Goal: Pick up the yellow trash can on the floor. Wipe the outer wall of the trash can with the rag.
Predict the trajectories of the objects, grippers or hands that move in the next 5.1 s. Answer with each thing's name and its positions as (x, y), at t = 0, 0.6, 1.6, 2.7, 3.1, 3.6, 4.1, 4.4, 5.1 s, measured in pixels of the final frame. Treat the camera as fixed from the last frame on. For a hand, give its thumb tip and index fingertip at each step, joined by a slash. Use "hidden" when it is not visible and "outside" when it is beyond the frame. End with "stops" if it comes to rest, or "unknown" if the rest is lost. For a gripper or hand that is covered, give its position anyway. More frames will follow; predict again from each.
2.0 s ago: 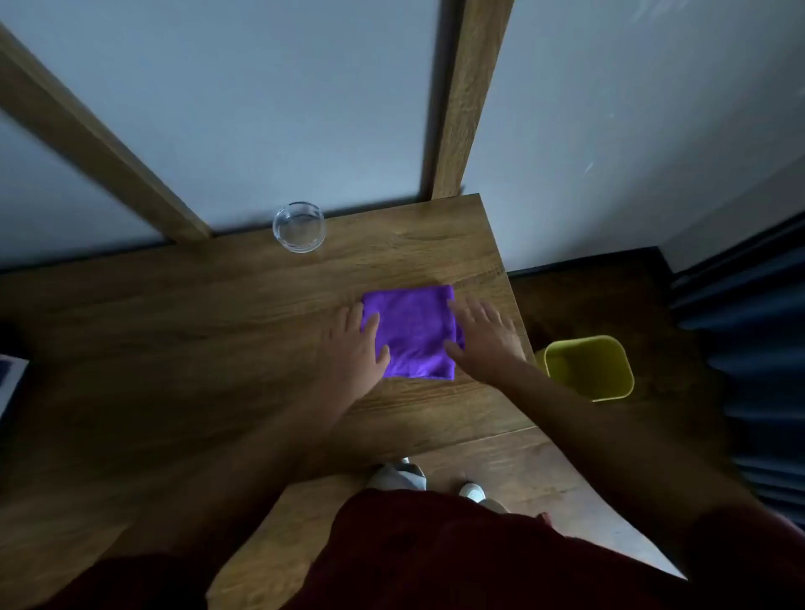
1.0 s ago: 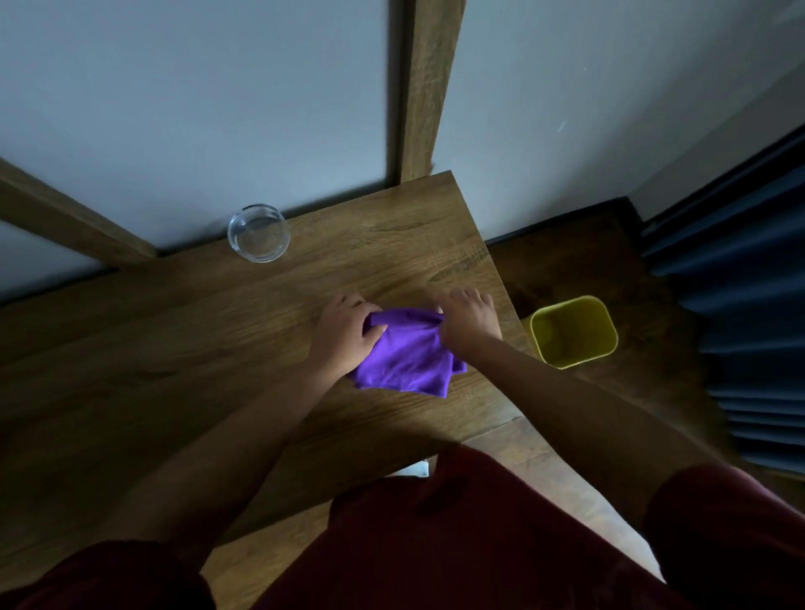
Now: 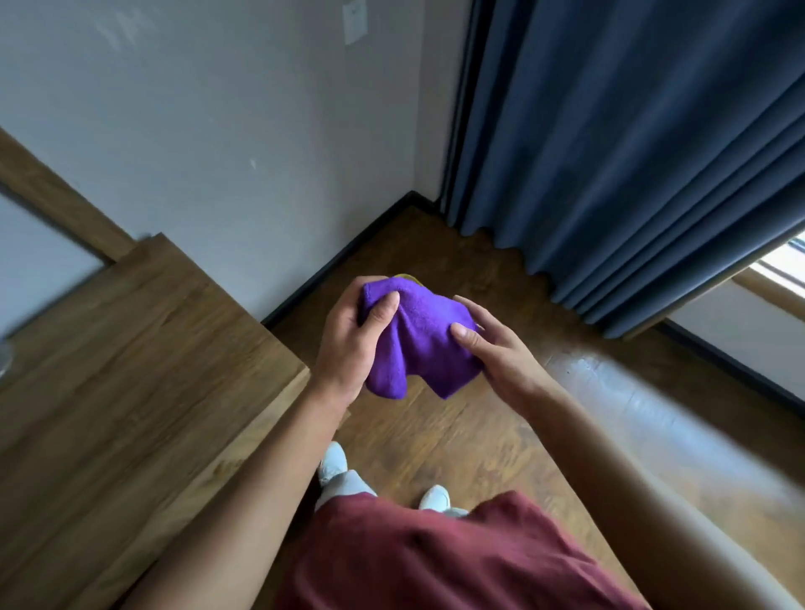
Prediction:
purple rag: (416, 336) (504, 254) (465, 319) (473, 352) (479, 347) (476, 340) (444, 325) (451, 335) (473, 338)
yellow trash can: (405, 282) (405, 282) (405, 282) (405, 282) (413, 331) (434, 350) stops
left hand: (395, 290)/(397, 287) (493, 215)/(497, 221) (462, 301)/(463, 298) (421, 330)/(424, 314) (411, 322)/(416, 308) (422, 335)/(419, 322) (423, 336)/(424, 329) (415, 337)/(410, 326) (420, 335)/(419, 321)
right hand: (450, 325)/(446, 301) (560, 250)/(557, 248) (480, 329)/(483, 319) (475, 337)/(473, 331) (485, 332)/(484, 327) (479, 328)/(479, 323) (429, 326)/(431, 311) (440, 328)/(443, 316) (473, 330)/(474, 324)

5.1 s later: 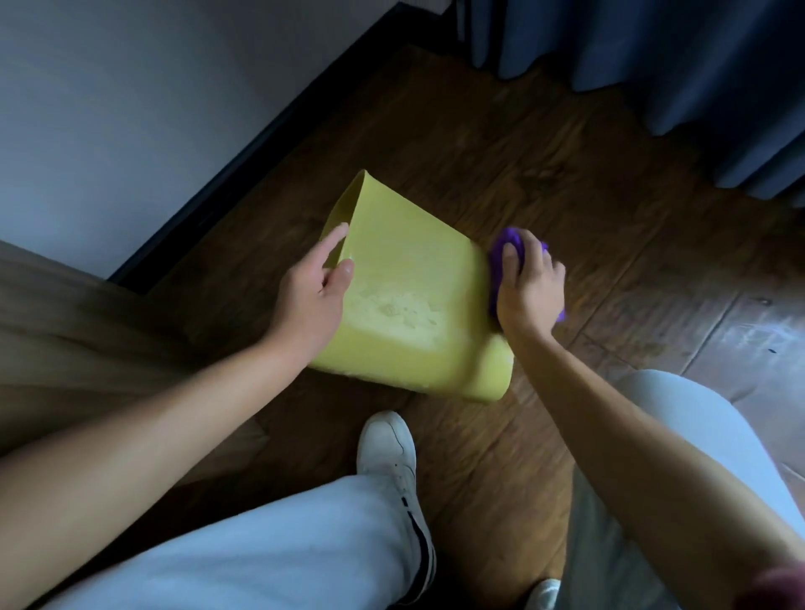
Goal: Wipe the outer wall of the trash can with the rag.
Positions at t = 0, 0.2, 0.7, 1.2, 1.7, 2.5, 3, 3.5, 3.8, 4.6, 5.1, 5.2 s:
purple rag: (516, 272) (434, 243) (455, 256) (513, 292) (437, 232) (519, 311) (460, 229) (425, 288) (480, 336) (505, 281) (508, 306) (510, 314)
yellow trash can: (405, 296) (404, 274) (409, 270) (402, 271) (412, 268) (413, 268) (407, 268) (416, 268) (417, 264) (421, 248) stops
left hand: (347, 262)/(343, 223) (369, 236)/(368, 200) (357, 238)/(356, 201) (343, 233)/(347, 199) (403, 238)/(415, 223) (354, 241)/(363, 215) (372, 263)/(387, 238) (371, 271)/(382, 257) (375, 265)/(359, 234) (436, 294)/(427, 228) (391, 287)/(383, 239) (389, 279)/(383, 234)
right hand: (515, 246)/(520, 233) (438, 218)/(437, 190) (428, 258)/(434, 227) (509, 277)/(519, 261) (431, 224)/(439, 185) (511, 307)/(529, 296) (474, 205)/(487, 172) (405, 311)/(402, 277) (469, 347)/(469, 322) (510, 260)/(513, 227) (510, 290)/(521, 262) (517, 299)/(525, 273)

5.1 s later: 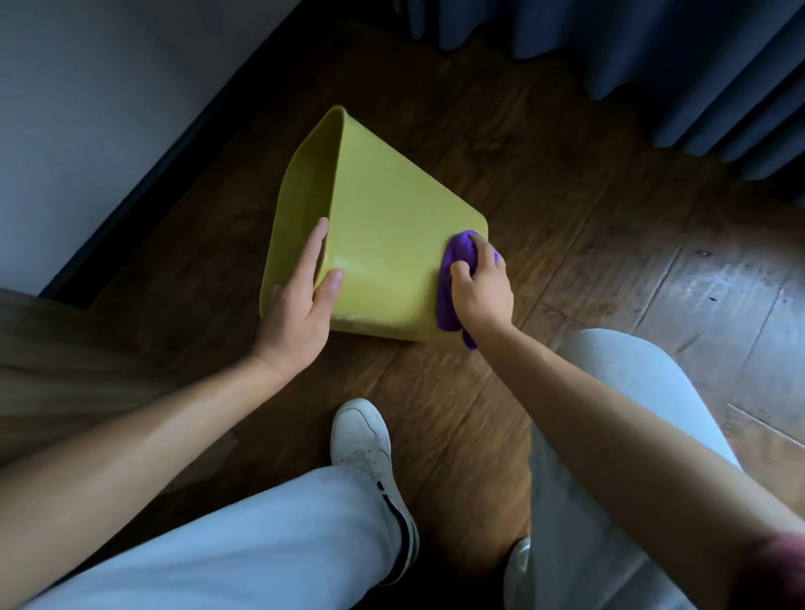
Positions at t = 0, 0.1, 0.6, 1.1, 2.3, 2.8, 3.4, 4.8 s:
purple rag: (463, 280) (467, 289) (492, 258) (496, 263) (500, 258) (389, 190) (453, 241) (423, 195)
yellow trash can: (370, 234) (368, 230) (359, 243) (367, 248) (371, 284) (381, 266) (355, 252) (367, 252)
left hand: (336, 271)/(322, 222) (333, 264)/(322, 217) (295, 185)/(280, 156) (322, 231)/(323, 169) (311, 214)/(305, 158) (337, 217)/(339, 166) (274, 201)/(271, 164) (307, 218)/(318, 184)
right hand: (463, 264)/(472, 235) (471, 273)/(477, 246) (507, 219)/(504, 199) (526, 215)/(510, 218) (513, 219)/(510, 192) (402, 176)/(398, 125) (442, 231)/(447, 218) (431, 184)/(427, 129)

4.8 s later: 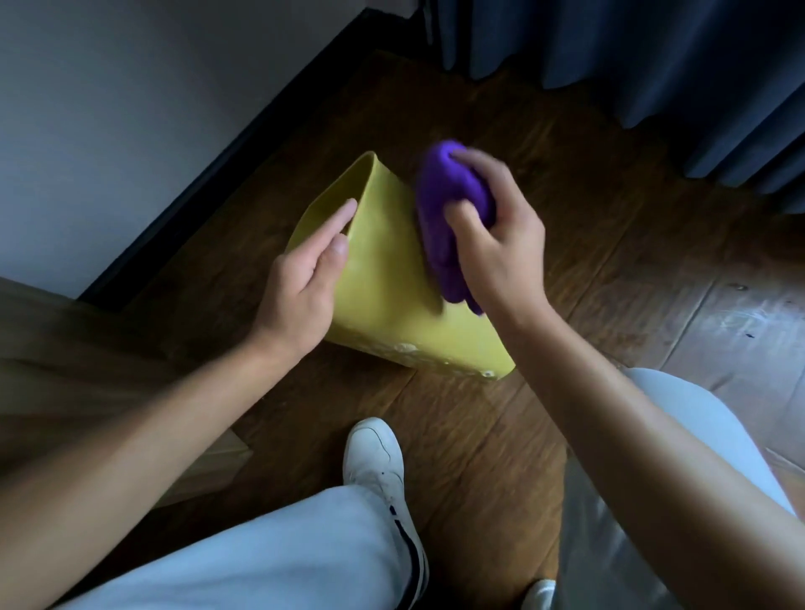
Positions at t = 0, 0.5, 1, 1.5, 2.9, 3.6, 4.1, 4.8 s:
purple rag: (450, 220) (424, 280) (508, 339) (400, 229) (504, 298) (517, 296) (516, 298) (501, 271)
yellow trash can: (392, 273) (397, 270) (392, 260) (388, 258) (376, 261) (375, 288) (387, 263) (393, 290)
left hand: (336, 239)/(349, 206) (346, 236)/(349, 207) (333, 216)/(333, 186) (347, 220)/(362, 196) (355, 332)/(361, 290) (344, 247)/(349, 198) (335, 286)/(344, 241) (336, 280)/(342, 237)
right hand: (459, 210)/(458, 156) (397, 333)/(399, 283) (514, 325)/(533, 299) (376, 270)/(381, 215) (497, 294)/(505, 243) (517, 281)/(531, 237) (519, 280)/(533, 241) (505, 256)/(506, 210)

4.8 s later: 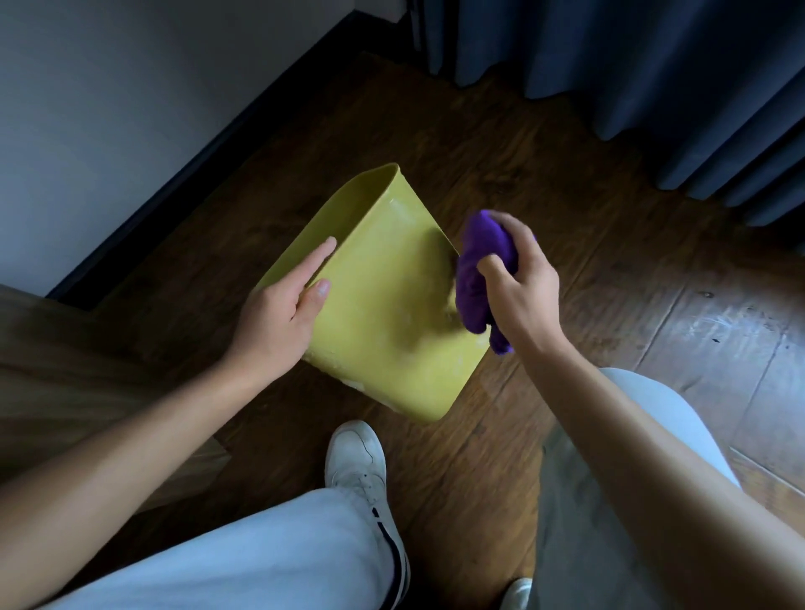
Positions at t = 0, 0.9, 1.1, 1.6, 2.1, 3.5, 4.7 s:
purple rag: (484, 275) (402, 243) (445, 281) (482, 335) (406, 229) (489, 312) (525, 286)
yellow trash can: (379, 292) (377, 291) (374, 288) (377, 294) (368, 289) (387, 274) (438, 229)
left hand: (322, 281)/(328, 239) (320, 288)/(321, 252) (315, 288)/(316, 252) (300, 281)/(303, 250) (326, 278)/(333, 248) (337, 265)/(340, 232) (388, 260)/(414, 229)
right hand: (489, 261)/(490, 216) (372, 275)/(376, 242) (415, 297)/(425, 266) (492, 311)/(508, 305) (401, 217)/(411, 177) (492, 296)/(504, 268) (537, 250)/(545, 227)

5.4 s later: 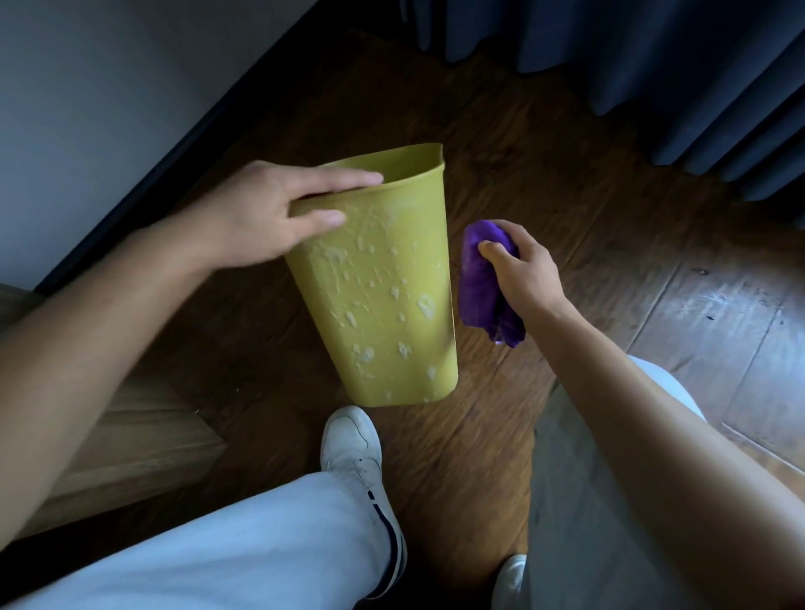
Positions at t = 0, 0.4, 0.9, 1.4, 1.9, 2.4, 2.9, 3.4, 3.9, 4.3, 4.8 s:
purple rag: (488, 280) (495, 276) (488, 274) (392, 169) (383, 204) (480, 299) (334, 150) (358, 169) (378, 215) (451, 263) (500, 271)
yellow trash can: (381, 270) (393, 269) (388, 263) (387, 266) (348, 256) (340, 250) (359, 266) (363, 255) (358, 246) (343, 243) (340, 247)
left hand: (343, 211)/(379, 177) (329, 212)/(359, 181) (327, 206)/(344, 170) (324, 212)/(339, 165) (251, 217)/(258, 181) (234, 204)/(244, 171) (292, 204)/(308, 167) (295, 208)/(304, 172) (270, 201)/(282, 170) (242, 185)/(258, 162) (233, 187)/(248, 165)
right hand: (489, 241)/(492, 218) (497, 236)/(496, 215) (489, 235)/(484, 213) (384, 117)/(380, 81) (372, 200)/(376, 177) (479, 261)/(482, 249) (326, 127)/(327, 94) (322, 176)/(328, 143) (350, 232)/(355, 198) (431, 277)/(445, 245) (505, 248)/(522, 226)

